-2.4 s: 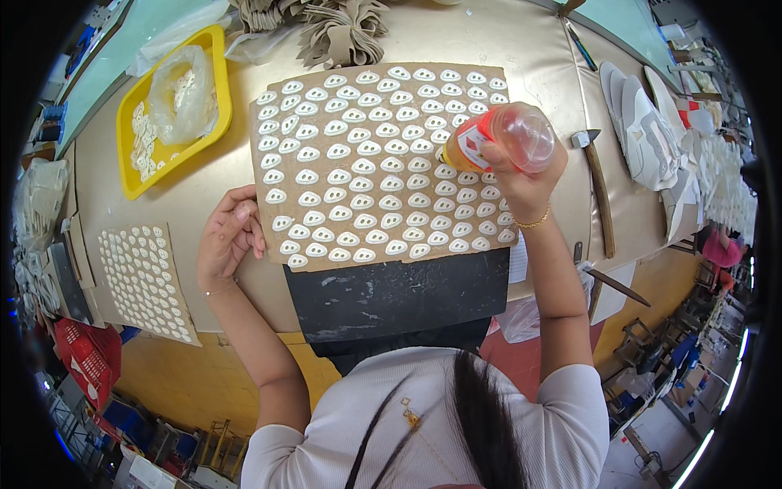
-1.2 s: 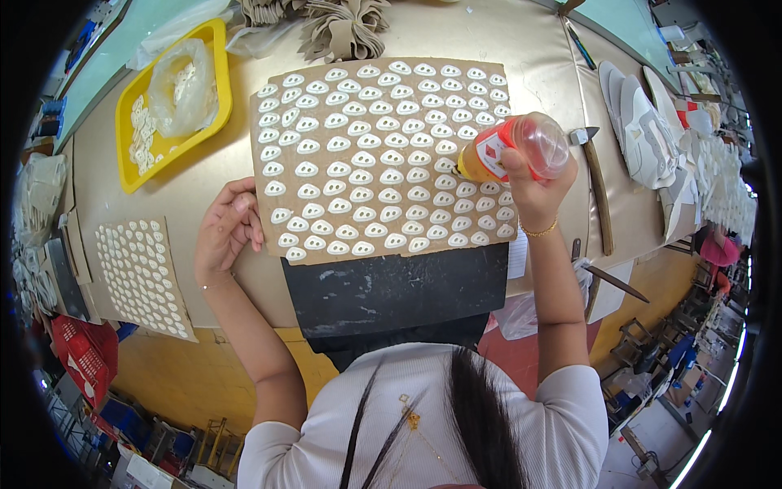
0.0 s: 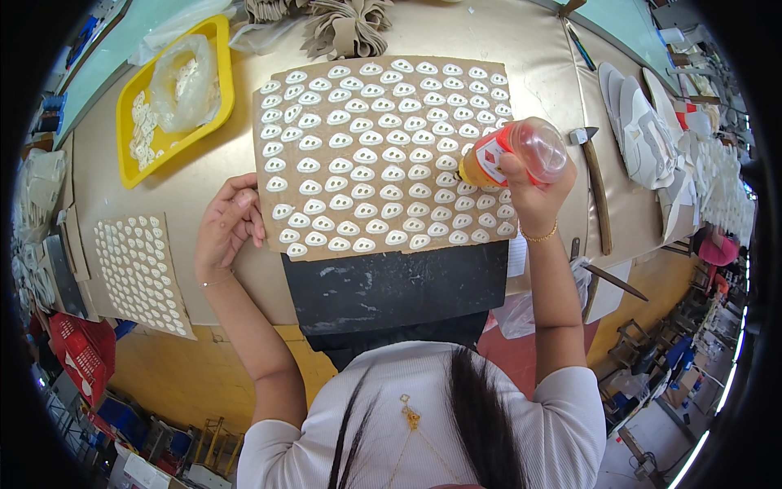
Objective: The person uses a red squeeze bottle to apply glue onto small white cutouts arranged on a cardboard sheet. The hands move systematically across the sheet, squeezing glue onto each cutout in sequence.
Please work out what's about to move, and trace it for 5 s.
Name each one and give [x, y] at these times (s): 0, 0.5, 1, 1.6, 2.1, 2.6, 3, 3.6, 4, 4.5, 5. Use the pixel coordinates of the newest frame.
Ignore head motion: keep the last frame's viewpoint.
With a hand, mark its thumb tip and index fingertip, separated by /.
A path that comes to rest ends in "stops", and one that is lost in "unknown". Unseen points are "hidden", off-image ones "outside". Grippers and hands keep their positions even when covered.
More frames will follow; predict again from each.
red squeeze glue bottle with yellow nozzle: [511, 154] [512, 184] [528, 164] [503, 196] [590, 196] [526, 197] [520, 190] [520, 199] [511, 215] [504, 205] [574, 185]
right hand: [489, 156]/[510, 131] [497, 187]/[520, 156] [525, 173]/[545, 135] [468, 204]/[511, 157] [620, 228]/[607, 174] [542, 198]/[547, 172] [527, 184]/[535, 166] [532, 194]/[536, 178] [512, 221]/[527, 192] [481, 207]/[512, 179] [624, 187]/[591, 150]

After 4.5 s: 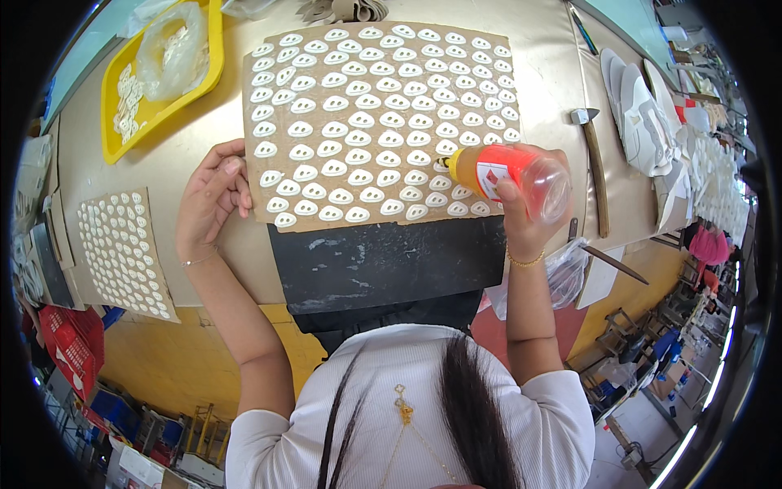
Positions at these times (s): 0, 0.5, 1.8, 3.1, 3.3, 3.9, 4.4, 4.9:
red squeeze glue bottle with yellow nozzle: [508, 175] [580, 160] [520, 168] [601, 204] [659, 221] [509, 188] [510, 210] [495, 210]
right hand: [484, 176]/[517, 149] [631, 165]/[597, 127] [513, 159]/[527, 148] [637, 231]/[634, 181] [688, 239]/[674, 190] [509, 187]/[524, 165] [497, 213]/[518, 185] [467, 214]/[500, 182]

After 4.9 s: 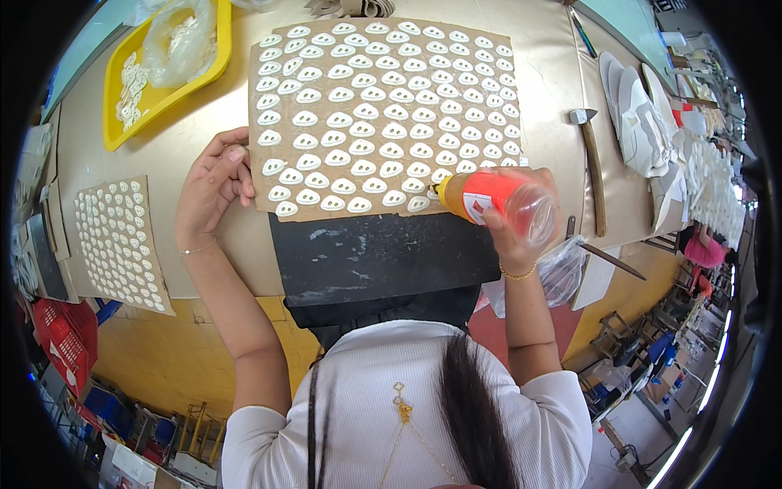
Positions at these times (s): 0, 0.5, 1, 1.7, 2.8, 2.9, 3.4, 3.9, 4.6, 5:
red squeeze glue bottle with yellow nozzle: [496, 202] [589, 201] [506, 158] [633, 146] [543, 78] [542, 78] [529, 83] [527, 66] [535, 81] [542, 76]
right hand: [469, 206]/[502, 175] [624, 215]/[592, 162] [507, 148]/[510, 131] [668, 144]/[634, 114] [548, 64]/[552, 64] [546, 63]/[550, 64] [520, 72]/[537, 68] [513, 55]/[529, 53] [522, 68]/[538, 66] [538, 60]/[549, 59]

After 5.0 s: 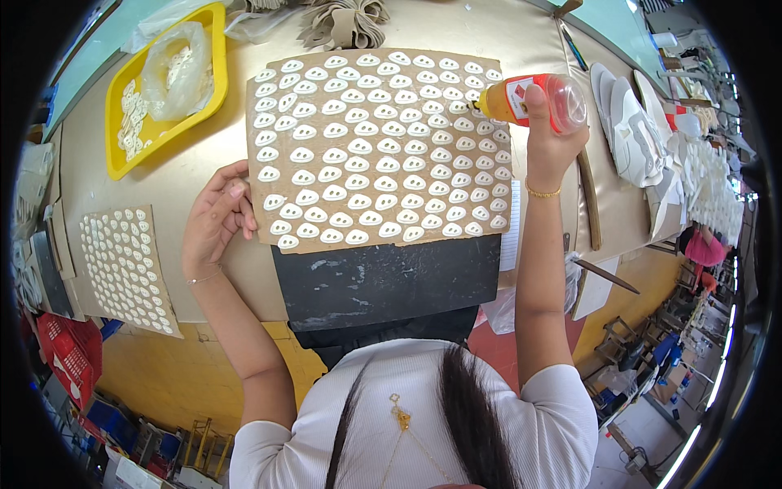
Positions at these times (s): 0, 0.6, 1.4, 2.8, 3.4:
red squeeze glue bottle with yellow nozzle: [530, 101] [564, 94] [543, 92] [525, 102] [528, 121]
right hand: [526, 86]/[537, 83] [603, 87]/[579, 77] [540, 76]/[548, 71] [527, 86]/[535, 80] [531, 109]/[538, 102]

